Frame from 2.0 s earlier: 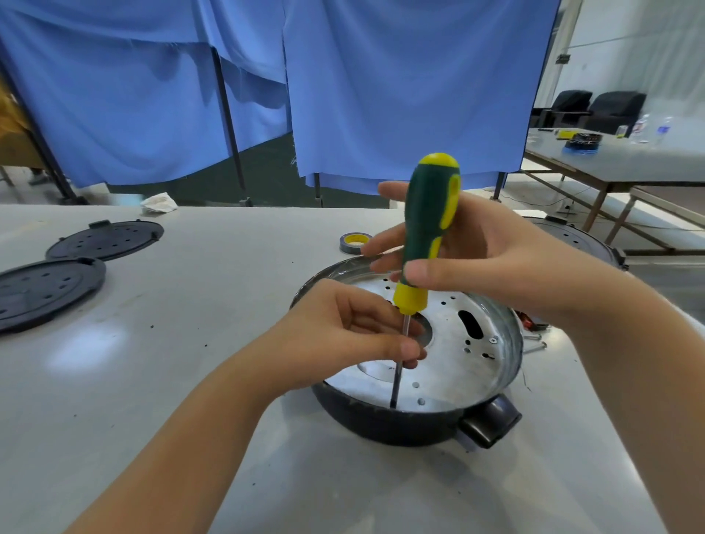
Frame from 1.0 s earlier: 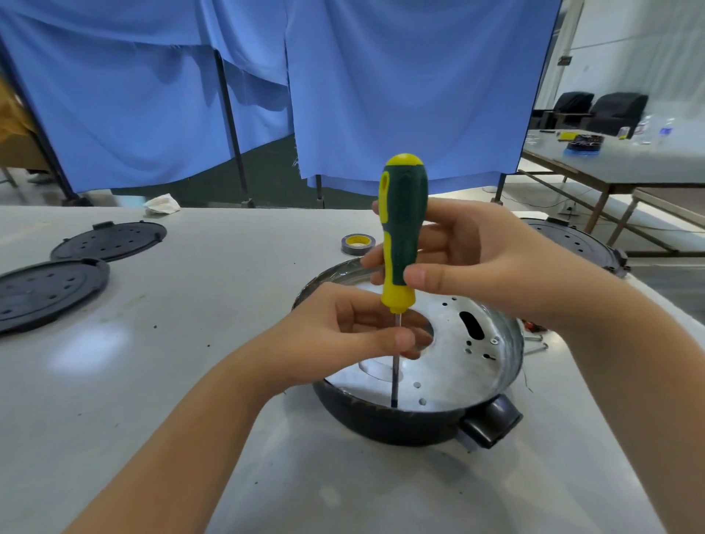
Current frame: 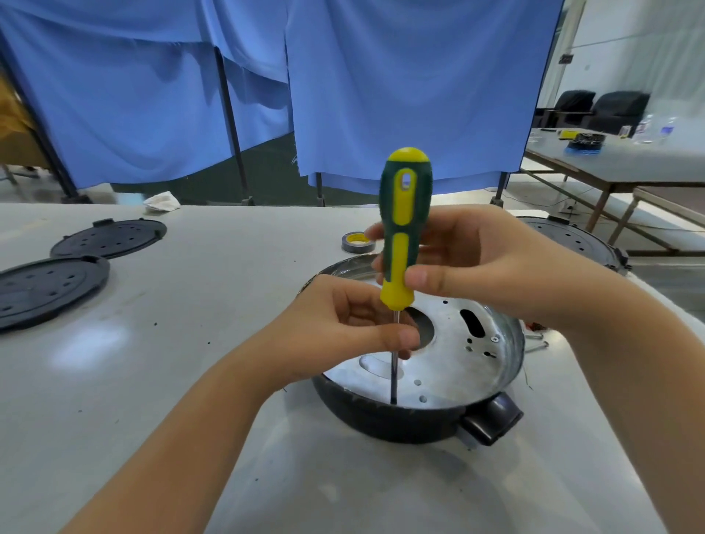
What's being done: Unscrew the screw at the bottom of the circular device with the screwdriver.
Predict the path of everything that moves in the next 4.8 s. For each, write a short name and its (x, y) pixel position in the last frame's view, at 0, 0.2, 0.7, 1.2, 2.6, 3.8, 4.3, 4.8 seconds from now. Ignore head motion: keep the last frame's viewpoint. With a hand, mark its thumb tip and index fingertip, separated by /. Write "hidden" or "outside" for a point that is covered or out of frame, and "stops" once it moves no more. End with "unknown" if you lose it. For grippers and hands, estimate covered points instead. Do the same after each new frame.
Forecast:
green and yellow screwdriver: (399, 270) (405, 272) (407, 269) (413, 270) (394, 270) (349, 240) (355, 242) (355, 242)
left hand: (419, 343)/(424, 322) (410, 346)/(420, 332) (410, 341)/(424, 320) (409, 354)/(421, 349) (407, 357)/(421, 344) (379, 299)/(380, 291) stops
right hand: (397, 279)/(369, 238) (408, 282)/(368, 226) (402, 283)/(370, 229) (399, 289)/(370, 214) (400, 294)/(361, 237) (388, 396)/(378, 392) (381, 399)/(381, 405) (384, 394)/(370, 408)

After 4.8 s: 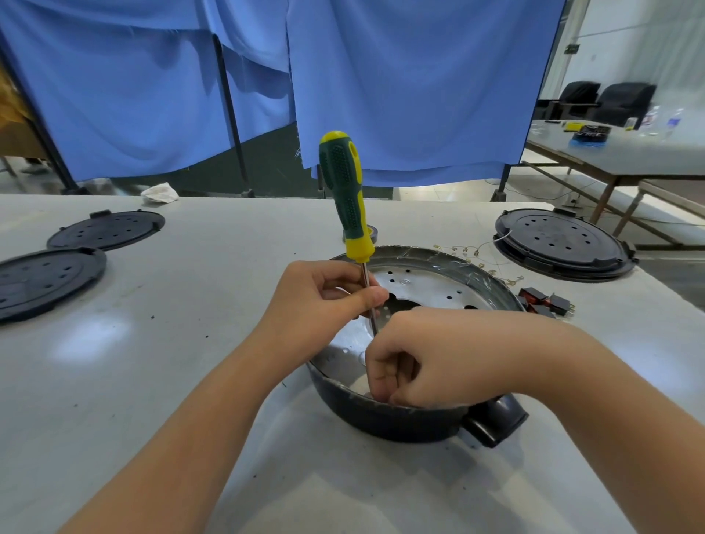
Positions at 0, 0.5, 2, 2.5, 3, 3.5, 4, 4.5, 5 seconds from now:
green and yellow screwdriver: (357, 233) (357, 233) (358, 232) (358, 236) (359, 236) (360, 239) (362, 239) (364, 237) (419, 248)
long silver screw: hidden hidden hidden hidden hidden (472, 304) (541, 329) stops
left hand: (384, 295)/(384, 285) (384, 293)/(385, 283) (385, 293)/(387, 284) (387, 294)/(387, 282) (386, 294)/(385, 285) (386, 292)/(388, 284) (386, 290)/(394, 279) (389, 290)/(397, 279) (438, 320)/(442, 305)
right hand: (386, 390)/(373, 404) (383, 398)/(379, 405) (392, 390)/(388, 402) (393, 397)/(385, 407) (390, 399)/(384, 402) (460, 276)/(454, 276) (535, 314)/(534, 309) (498, 255)/(501, 261) (394, 224)/(378, 205)

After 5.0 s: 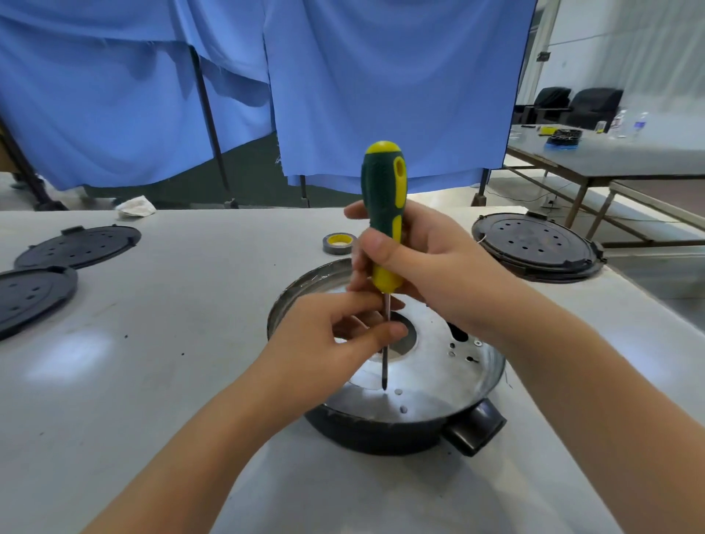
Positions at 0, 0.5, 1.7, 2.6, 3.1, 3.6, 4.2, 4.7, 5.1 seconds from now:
green and yellow screwdriver: (387, 260) (472, 232) (462, 244) (472, 245) (472, 248) (481, 244) (466, 249) (486, 248) (480, 247)
round black and metal cooker base: (387, 352) (364, 357) (357, 357) (354, 387) stops
long silver screw: (478, 342) (478, 342) (478, 342) (478, 342) (454, 362) stops
left hand: (408, 330)/(411, 315) (372, 421)/(376, 361) (363, 408)/(364, 358) (474, 334)/(461, 337) (466, 315)/(469, 323) (473, 314)/(469, 323) (476, 322)/(458, 327) (472, 311)/(488, 311) (469, 311)/(484, 308)
right hand: (360, 238)/(344, 219) (433, 176)/(461, 200) (425, 207)/(459, 225) (435, 211)/(476, 229) (435, 231)/(481, 239) (456, 155)/(502, 128) (493, 153)/(450, 140) (504, 143)/(473, 167) (449, 178)/(465, 141)

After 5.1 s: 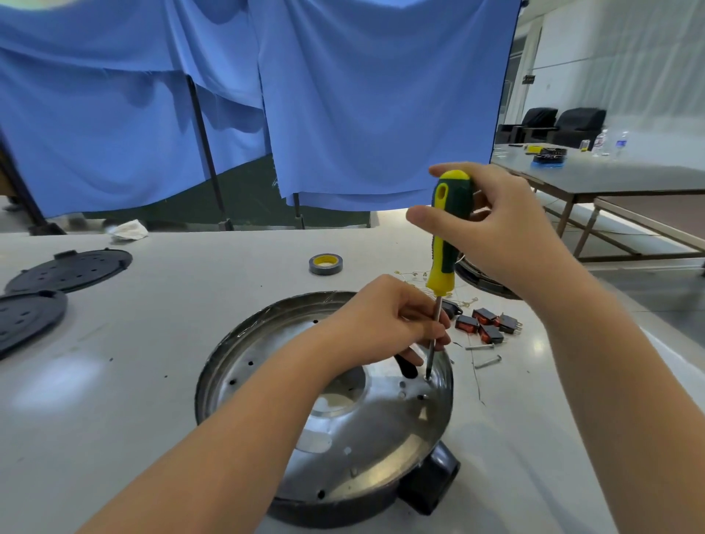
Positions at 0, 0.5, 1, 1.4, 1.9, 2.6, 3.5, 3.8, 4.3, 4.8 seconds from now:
green and yellow screwdriver: (443, 270) (433, 272) (428, 270) (429, 271) (431, 268) (432, 268) (446, 272) (430, 270) (438, 269) (445, 269)
left hand: (438, 331)/(451, 327) (447, 334)/(439, 329) (448, 330)/(435, 325) (437, 325)/(445, 319) (455, 323)/(442, 322) (454, 327)/(448, 320) (455, 334)/(443, 325) (443, 328)/(452, 318) (458, 328)/(441, 320) (457, 332)/(438, 322)
right hand: (409, 208)/(425, 173) (443, 216)/(415, 183) (419, 210)/(416, 178) (440, 206)/(415, 171) (441, 205)/(424, 176) (417, 218)/(418, 203) (420, 241)/(414, 183) (426, 245)/(415, 196) (410, 260)/(409, 215) (428, 257)/(418, 183)

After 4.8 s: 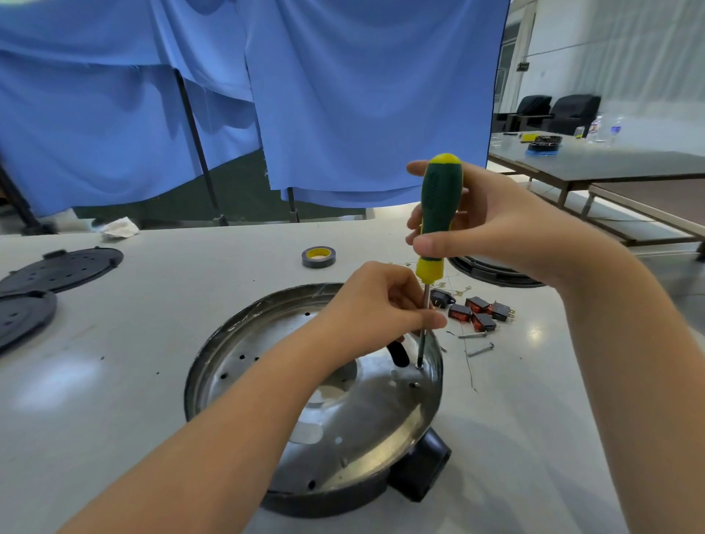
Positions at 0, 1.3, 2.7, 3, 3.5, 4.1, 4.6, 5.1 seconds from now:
left hand: (446, 320)/(428, 310) (425, 310)/(436, 307) (453, 318)/(425, 313) (430, 318)/(436, 316) (429, 322)/(437, 312) (427, 318)/(443, 310) (424, 313)/(439, 305) (427, 312)/(440, 309)
right hand: (414, 245)/(404, 170) (422, 249)/(399, 194) (398, 263)/(391, 226) (415, 261)/(398, 200) (420, 265)/(398, 212) (415, 271)/(393, 205) (417, 262)/(401, 220) (409, 262)/(401, 216)

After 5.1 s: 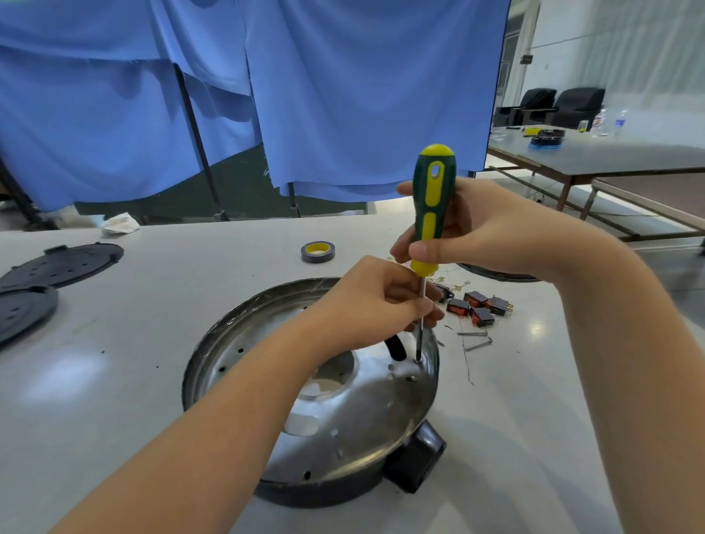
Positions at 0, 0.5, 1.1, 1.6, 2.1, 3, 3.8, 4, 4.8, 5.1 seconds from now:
green and yellow screwdriver: (426, 250) (424, 246) (345, 221) (335, 293) (343, 305) (366, 310) (366, 309) (363, 309) (367, 294) (416, 289)
long silver screw: (418, 361) (417, 362) (417, 362) hidden hidden hidden hidden (416, 320) (472, 320) hidden
left hand: (424, 306)/(437, 303) (430, 303)/(437, 298) (362, 263)/(368, 265) (344, 337)/(350, 342) (348, 342)/(353, 354) (335, 328)/(340, 344) (333, 328)/(338, 342) (333, 327)/(339, 342) (332, 318)/(340, 331) (377, 317)/(383, 326)
right hand: (405, 255)/(397, 210) (405, 244)/(395, 187) (393, 267)/(391, 255) (415, 363)/(403, 351) (417, 351)/(406, 349) (412, 358)/(400, 359) (410, 340)/(405, 341) (425, 301)/(408, 307) (467, 318)/(456, 308) (440, 262)/(423, 272)

